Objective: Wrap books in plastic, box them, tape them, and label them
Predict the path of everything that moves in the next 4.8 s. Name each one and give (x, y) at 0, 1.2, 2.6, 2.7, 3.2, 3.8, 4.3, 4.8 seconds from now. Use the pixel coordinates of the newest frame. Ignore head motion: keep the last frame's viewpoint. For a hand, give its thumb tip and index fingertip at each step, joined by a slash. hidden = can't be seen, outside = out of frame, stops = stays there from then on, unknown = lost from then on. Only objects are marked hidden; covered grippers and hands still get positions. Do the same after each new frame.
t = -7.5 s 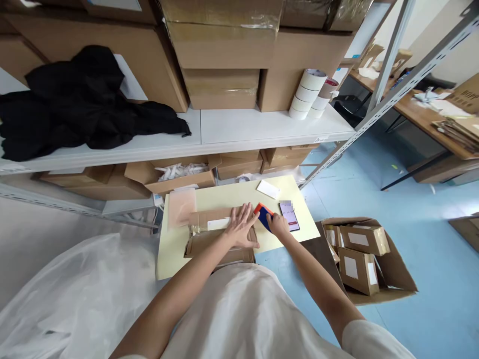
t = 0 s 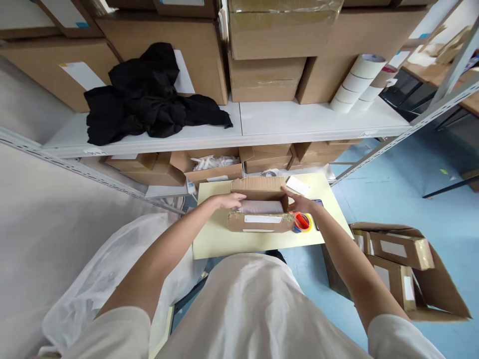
small cardboard box with white labels: (260, 206) (259, 204) (263, 208) (262, 208) (260, 210) (256, 216) stops
blue and orange tape dispenser: (302, 222) (302, 222) (300, 218) (300, 217) (319, 193) (273, 199) (272, 205) (269, 205)
left hand: (241, 207)/(248, 199) (232, 222)/(234, 217) (243, 233)/(241, 194) (241, 231)/(239, 191) (242, 230)/(238, 195) (247, 225)/(239, 200) (253, 204)/(255, 202) (236, 204)/(247, 206)
right hand: (286, 211)/(283, 190) (285, 197)/(288, 177) (291, 225)/(292, 222) (290, 226)/(291, 223) (328, 198)/(326, 206) (277, 187)/(286, 200) (276, 194)/(291, 202) (274, 193)/(289, 201)

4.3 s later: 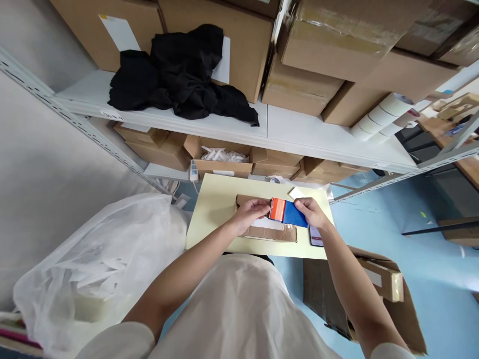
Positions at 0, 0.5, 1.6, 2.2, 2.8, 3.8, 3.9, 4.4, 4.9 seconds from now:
blue and orange tape dispenser: (288, 212) (288, 212) (290, 211) (284, 215) (286, 215) (307, 223) (308, 224) (316, 226) (304, 227)
left hand: (271, 207)/(270, 206) (256, 204)/(263, 208) (229, 206)/(227, 209) (236, 215)/(229, 209) (247, 237)/(257, 201) (274, 249)/(276, 209) (283, 250)/(285, 211) (280, 245)/(287, 211) (282, 245)/(296, 219)
right hand: (294, 202)/(303, 214) (293, 201)/(303, 212) (291, 205)/(302, 215) (285, 207)/(296, 217) (286, 207)/(292, 215) (309, 217)/(313, 226) (309, 217)/(313, 226) (320, 220)/(322, 230) (302, 221)/(304, 227)

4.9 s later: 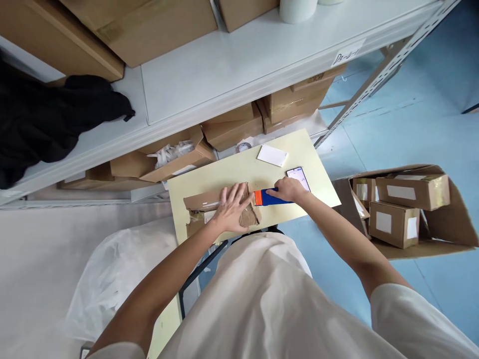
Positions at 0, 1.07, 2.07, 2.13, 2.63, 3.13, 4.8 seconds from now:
small cardboard box with white labels: (221, 212) hidden (232, 204) (224, 209) (225, 207) (225, 206) (216, 202)
blue and orange tape dispenser: (271, 196) (284, 189) (270, 191) stops
right hand: (265, 192)/(276, 192) (260, 197)/(261, 196) (266, 205)/(266, 190) (265, 208)/(264, 188) (253, 228)/(253, 193) (252, 224)/(255, 193) (231, 183)/(234, 188)

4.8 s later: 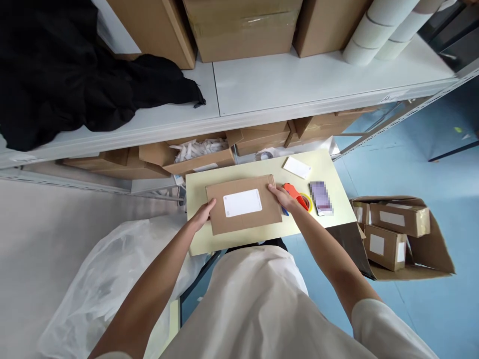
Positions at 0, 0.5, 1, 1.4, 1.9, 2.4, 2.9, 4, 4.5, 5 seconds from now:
blue and orange tape dispenser: (297, 198) (297, 198) (296, 199) (293, 201) (300, 201) (303, 201) (309, 196) (295, 227) (287, 233) (276, 220)
left hand: (215, 198)/(220, 204) (217, 196)/(208, 188) (269, 220)/(273, 188) (273, 221)/(275, 187) (295, 179)/(289, 172) (302, 183)/(297, 188) (299, 180)/(293, 183) (270, 196)/(267, 196) (265, 215)/(265, 209) unknown
right hand: (269, 186)/(266, 191) (265, 184)/(266, 189) (288, 211)/(294, 205) (284, 207)/(290, 202) (308, 213)/(307, 209) (311, 211)/(309, 210) (317, 198)/(309, 207) (294, 218)/(289, 228) (289, 224)/(282, 228) (283, 211)/(276, 212)

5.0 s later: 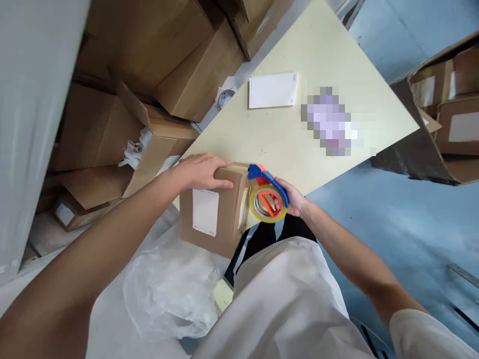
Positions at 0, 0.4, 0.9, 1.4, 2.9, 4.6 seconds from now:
small cardboard box with white labels: (213, 196) (214, 192) (216, 195) (212, 195) (196, 189) (207, 184)
blue and orange tape dispenser: (267, 194) (259, 159) (272, 196) (267, 172) (278, 202) (268, 219)
right hand: (274, 177)/(264, 185) (263, 136)/(255, 155) (268, 177)/(263, 187) (258, 155)/(258, 165) (280, 184)/(270, 192) (264, 204)/(258, 207)

